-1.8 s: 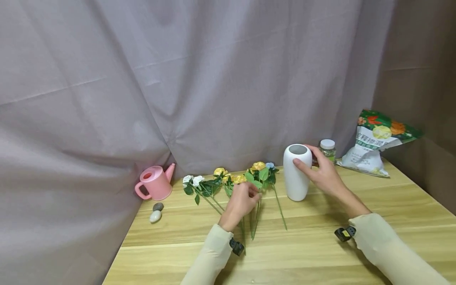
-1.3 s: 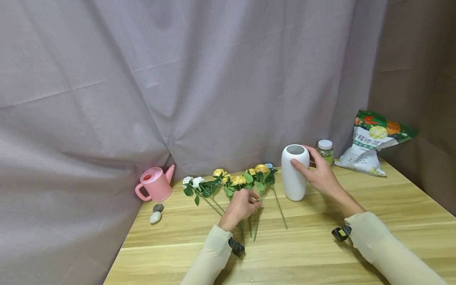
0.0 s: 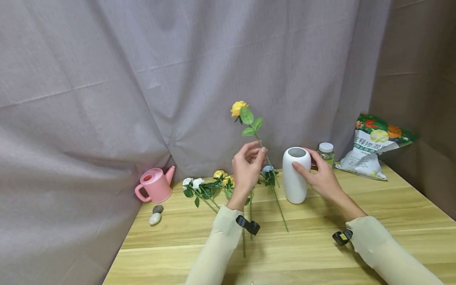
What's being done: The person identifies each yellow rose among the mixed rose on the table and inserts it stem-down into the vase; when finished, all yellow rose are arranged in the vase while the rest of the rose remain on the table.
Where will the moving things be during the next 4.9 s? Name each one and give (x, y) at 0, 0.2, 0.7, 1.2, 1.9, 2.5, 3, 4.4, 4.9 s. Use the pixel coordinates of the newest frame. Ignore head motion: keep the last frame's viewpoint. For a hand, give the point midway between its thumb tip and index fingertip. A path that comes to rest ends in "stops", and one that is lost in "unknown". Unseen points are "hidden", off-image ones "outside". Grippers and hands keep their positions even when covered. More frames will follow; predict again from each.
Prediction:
yellow rose: (239, 110) (218, 101) (242, 94) (292, 98) (313, 140) stops
yellow rose: (252, 174) (252, 174) (252, 174) (252, 174) (252, 174) (252, 174) (252, 174) (254, 172) (255, 159)
left hand: (270, 146) (263, 131) (282, 128) (299, 140) (305, 145) (271, 159) (256, 187) (262, 195) (261, 187)

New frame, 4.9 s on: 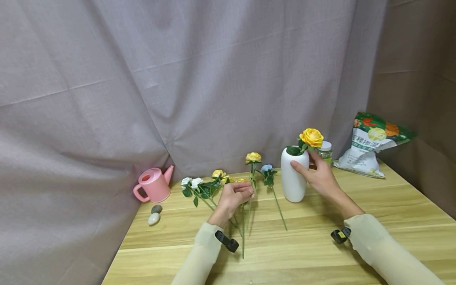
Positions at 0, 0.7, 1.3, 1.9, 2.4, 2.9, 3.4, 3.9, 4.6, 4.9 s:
yellow rose: (254, 158) (230, 118) (225, 93) (251, 96) (272, 102) (277, 111) (304, 122) stops
left hand: (259, 186) (258, 151) (264, 124) (283, 125) (291, 136) (294, 140) (295, 144) (281, 145) (250, 175) (250, 191)

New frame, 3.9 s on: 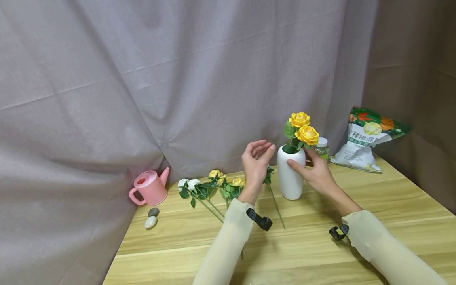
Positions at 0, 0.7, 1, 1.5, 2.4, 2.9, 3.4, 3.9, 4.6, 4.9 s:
yellow rose: (238, 182) (238, 182) (238, 182) (238, 182) (246, 182) (242, 173) (234, 153) (217, 126) (194, 105) (212, 103)
left hand: (276, 144) (247, 175) (247, 191) (248, 202) (257, 208) (254, 199) (252, 182) (246, 154) (242, 124) (255, 125)

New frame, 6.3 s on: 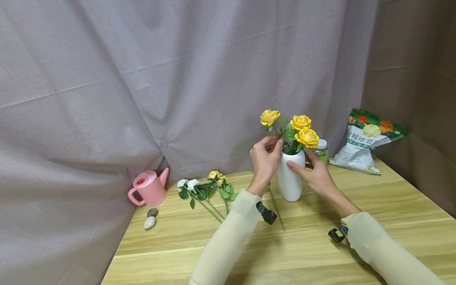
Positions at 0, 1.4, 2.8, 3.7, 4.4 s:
yellow rose: (270, 118) (282, 129) stops
left hand: (288, 139) (291, 144) (232, 176) (229, 189) (232, 189)

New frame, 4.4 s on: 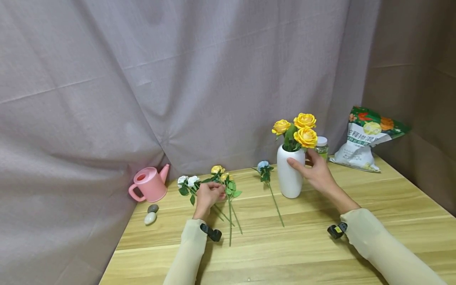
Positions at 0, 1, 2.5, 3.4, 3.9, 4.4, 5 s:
yellow rose: (217, 169) (215, 159) (204, 102) (247, 110) (250, 111) (239, 98) (252, 104)
left hand: (232, 186) (231, 175) (242, 117) (274, 128) (277, 130) (268, 118) (276, 126)

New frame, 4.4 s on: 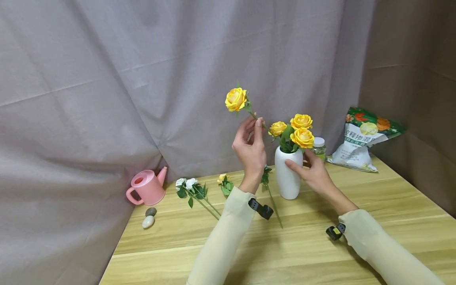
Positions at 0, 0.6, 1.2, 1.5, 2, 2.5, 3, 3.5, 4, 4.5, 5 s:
yellow rose: (237, 100) (249, 106) (268, 124) (270, 129) (273, 132) stops
yellow rose: (222, 179) (222, 179) (222, 179) (222, 179) (222, 179) (222, 179) (222, 179) (222, 179) (226, 180) (225, 172) (224, 159)
left hand: (266, 119) (273, 127) (286, 144) (285, 141) (288, 146) (276, 157) (234, 172) (233, 192) (237, 199) (237, 191) (242, 178)

